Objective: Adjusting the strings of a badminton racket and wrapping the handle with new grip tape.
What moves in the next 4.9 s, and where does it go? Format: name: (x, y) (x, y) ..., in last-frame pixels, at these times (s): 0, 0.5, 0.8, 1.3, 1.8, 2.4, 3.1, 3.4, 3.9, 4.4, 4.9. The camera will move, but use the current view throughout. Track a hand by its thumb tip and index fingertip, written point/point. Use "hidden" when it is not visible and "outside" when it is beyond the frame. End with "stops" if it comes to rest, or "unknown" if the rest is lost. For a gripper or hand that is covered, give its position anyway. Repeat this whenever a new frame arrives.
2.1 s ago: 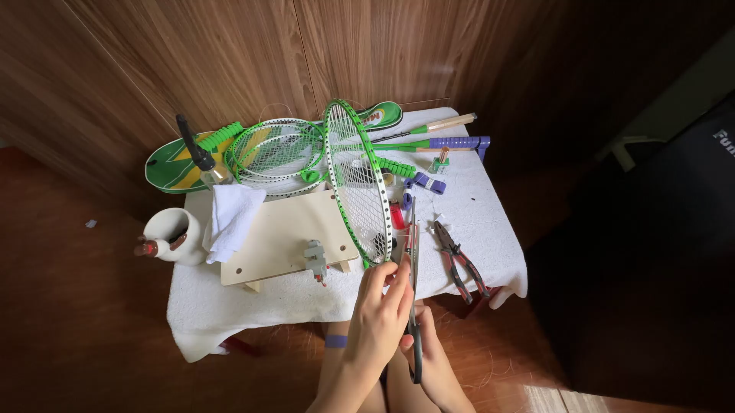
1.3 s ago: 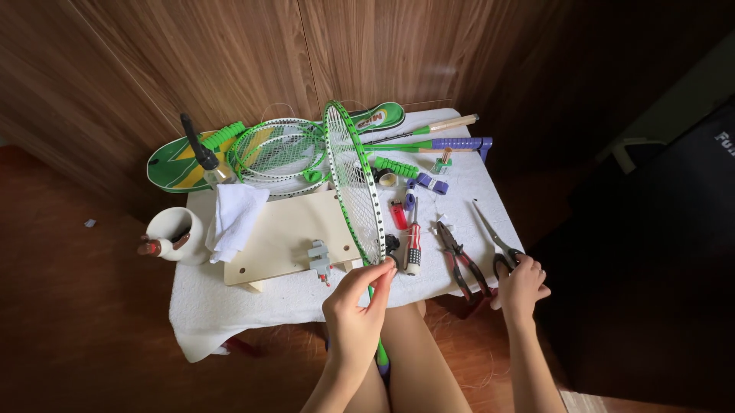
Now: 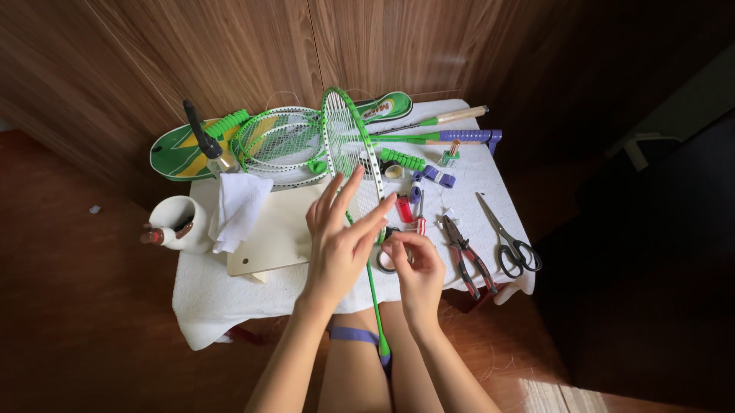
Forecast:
left hand: (383, 225)/(393, 197) (382, 218)/(391, 190) (382, 218)/(390, 190) (382, 218)/(389, 191) (368, 223)/(393, 198) (365, 221)/(394, 199) (370, 223)/(397, 199) (373, 224)/(398, 201) (376, 223)/(402, 203) (374, 222)/(404, 206) (370, 232)/(400, 213)

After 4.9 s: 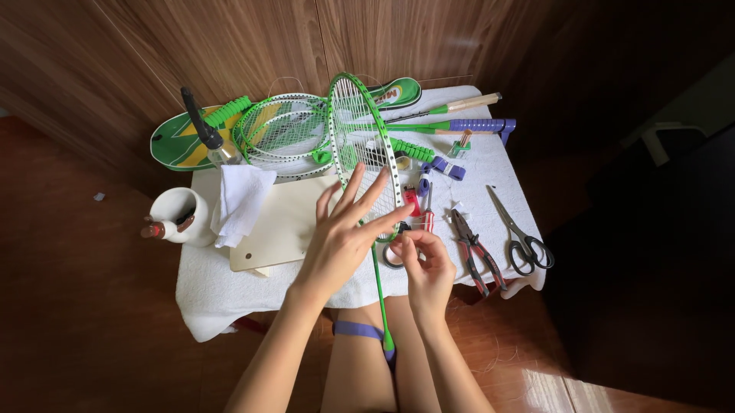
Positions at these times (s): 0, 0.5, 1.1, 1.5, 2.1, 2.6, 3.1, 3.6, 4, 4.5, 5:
green and white badminton racket with purple grip: (365, 158) (365, 173) (365, 171) (373, 169) (369, 169) (373, 170) (375, 172) (373, 172) (371, 174) stops
left hand: (377, 226)/(409, 207) (391, 262)/(387, 254) (389, 267)/(385, 235) (397, 267)/(395, 237) (392, 270)/(393, 234) (394, 269)/(392, 239) (395, 269)/(396, 249) (394, 270)/(395, 249) (394, 271)/(394, 264) (389, 267)/(387, 242) (385, 267)/(386, 240)
right hand: (406, 241)/(406, 235) (401, 264)/(404, 256) (410, 250)/(412, 247) (412, 243)/(414, 237) (408, 247)/(409, 241) (409, 252)/(414, 247) (405, 255)/(420, 249) (406, 254)/(421, 248) (402, 272)/(406, 263) (407, 256)/(412, 249) (400, 252)/(411, 245)

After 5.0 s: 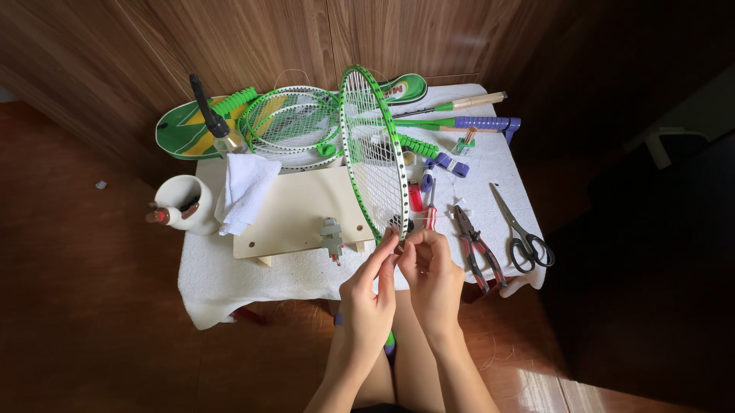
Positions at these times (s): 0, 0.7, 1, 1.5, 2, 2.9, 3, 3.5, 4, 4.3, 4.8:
green and white badminton racket with purple grip: (374, 168) (375, 167) (376, 168) (370, 168) (375, 168) (374, 168) (372, 168) (374, 169) (385, 171) (390, 169) (356, 176)
left hand: (390, 260)/(392, 234) (398, 249)/(393, 239) (402, 250)/(396, 241) (399, 255)/(397, 247) (395, 254)/(392, 237) (394, 255)/(395, 240) (395, 255)/(396, 238) (392, 248)/(387, 240) (382, 245)/(381, 238) (399, 259)/(397, 252) (406, 222)/(400, 174)
right hand: (405, 246)/(416, 239) (403, 250)/(419, 243) (407, 251)/(417, 245) (407, 257)/(406, 250) (407, 250)/(414, 245) (405, 246)/(419, 239) (405, 246)/(417, 239) (412, 246)/(407, 243) (396, 252)/(410, 228) (407, 257)/(421, 245) (398, 264)/(399, 262)

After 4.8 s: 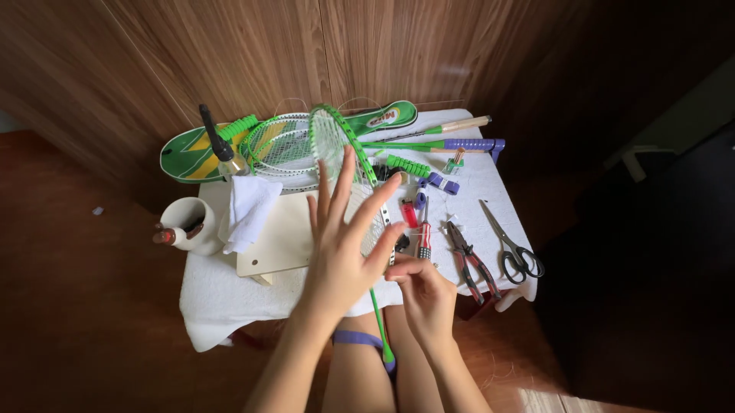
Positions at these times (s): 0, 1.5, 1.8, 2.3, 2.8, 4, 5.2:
green and white badminton racket with purple grip: (355, 189) (350, 192) (349, 192) (351, 192) (349, 192) (294, 233) (312, 192)
left hand: (402, 228)/(396, 184) (385, 285)/(380, 251) (385, 288)/(383, 255) (387, 288)/(386, 254) (387, 284)/(385, 252) (358, 294)/(363, 317) (343, 274)/(362, 290)
right hand: (396, 271)/(396, 270) (396, 264)/(399, 256) (395, 263)/(401, 258) (398, 262)/(402, 259) (405, 262)/(406, 259) (428, 237)/(412, 239) (407, 245)/(401, 249)

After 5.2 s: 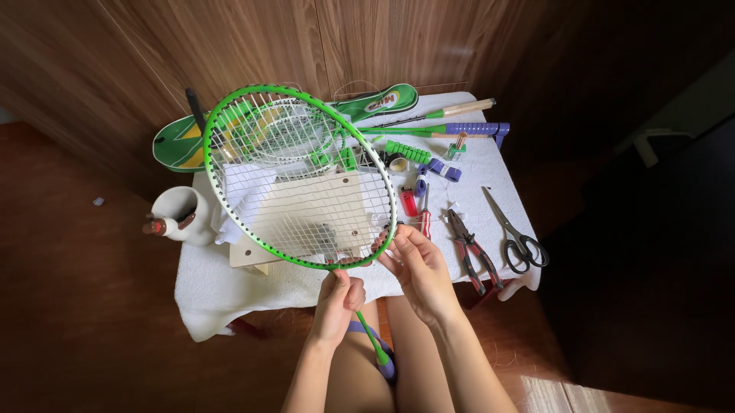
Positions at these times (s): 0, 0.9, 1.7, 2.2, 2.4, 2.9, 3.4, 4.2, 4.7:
green and white badminton racket with purple grip: (303, 184) (317, 182) (317, 184) (325, 181) (328, 183) (331, 183) (354, 169) (359, 172) (318, 186)
left hand: (336, 267)/(357, 283) (348, 268)/(368, 279) (350, 270)/(360, 289) (353, 268)/(373, 276) (355, 269)/(379, 273) (360, 270)/(367, 289) (363, 246)/(381, 243) (372, 256)/(384, 254) (359, 262)/(367, 269)
right hand: (401, 238)/(395, 241) (420, 236)/(411, 236) (418, 236)/(415, 231) (420, 241)/(419, 233) (425, 243)/(421, 233) (429, 234)/(423, 232) (421, 258)/(414, 242) (442, 225)/(433, 226) (510, 247)/(533, 239)

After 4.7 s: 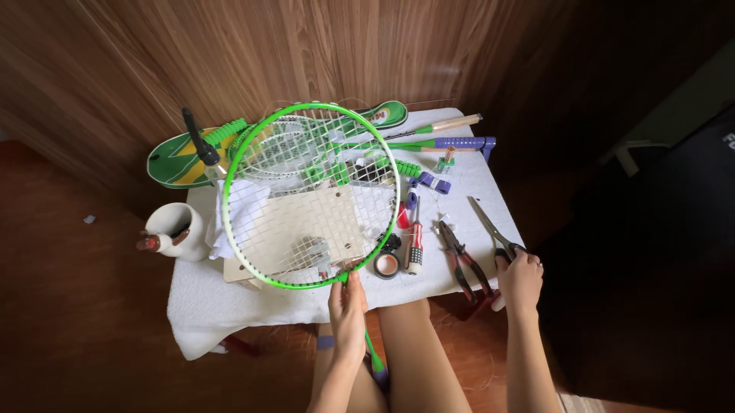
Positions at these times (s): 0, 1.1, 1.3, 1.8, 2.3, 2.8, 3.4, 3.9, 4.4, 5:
green and white badminton racket with purple grip: (312, 201) (336, 190) (335, 191) (321, 182) (358, 153) (338, 129) (331, 148) (323, 137) stops
left hand: (353, 274)/(361, 282) (358, 269)/(366, 276) (357, 267)/(362, 279) (340, 259)/(357, 265) (368, 245)/(386, 249) (352, 218)/(362, 236) (346, 232)/(338, 206) (347, 230)/(333, 203) (346, 230)/(331, 204) (352, 236)/(339, 210)
right hand: (500, 258)/(522, 250) (406, 248)/(399, 248) (405, 250)/(401, 251) (411, 254)/(413, 243) (392, 258)/(402, 234) (367, 231)/(360, 211) (374, 227)/(370, 217) (365, 225)/(363, 214) (374, 226)/(366, 216) (368, 228)/(373, 221)

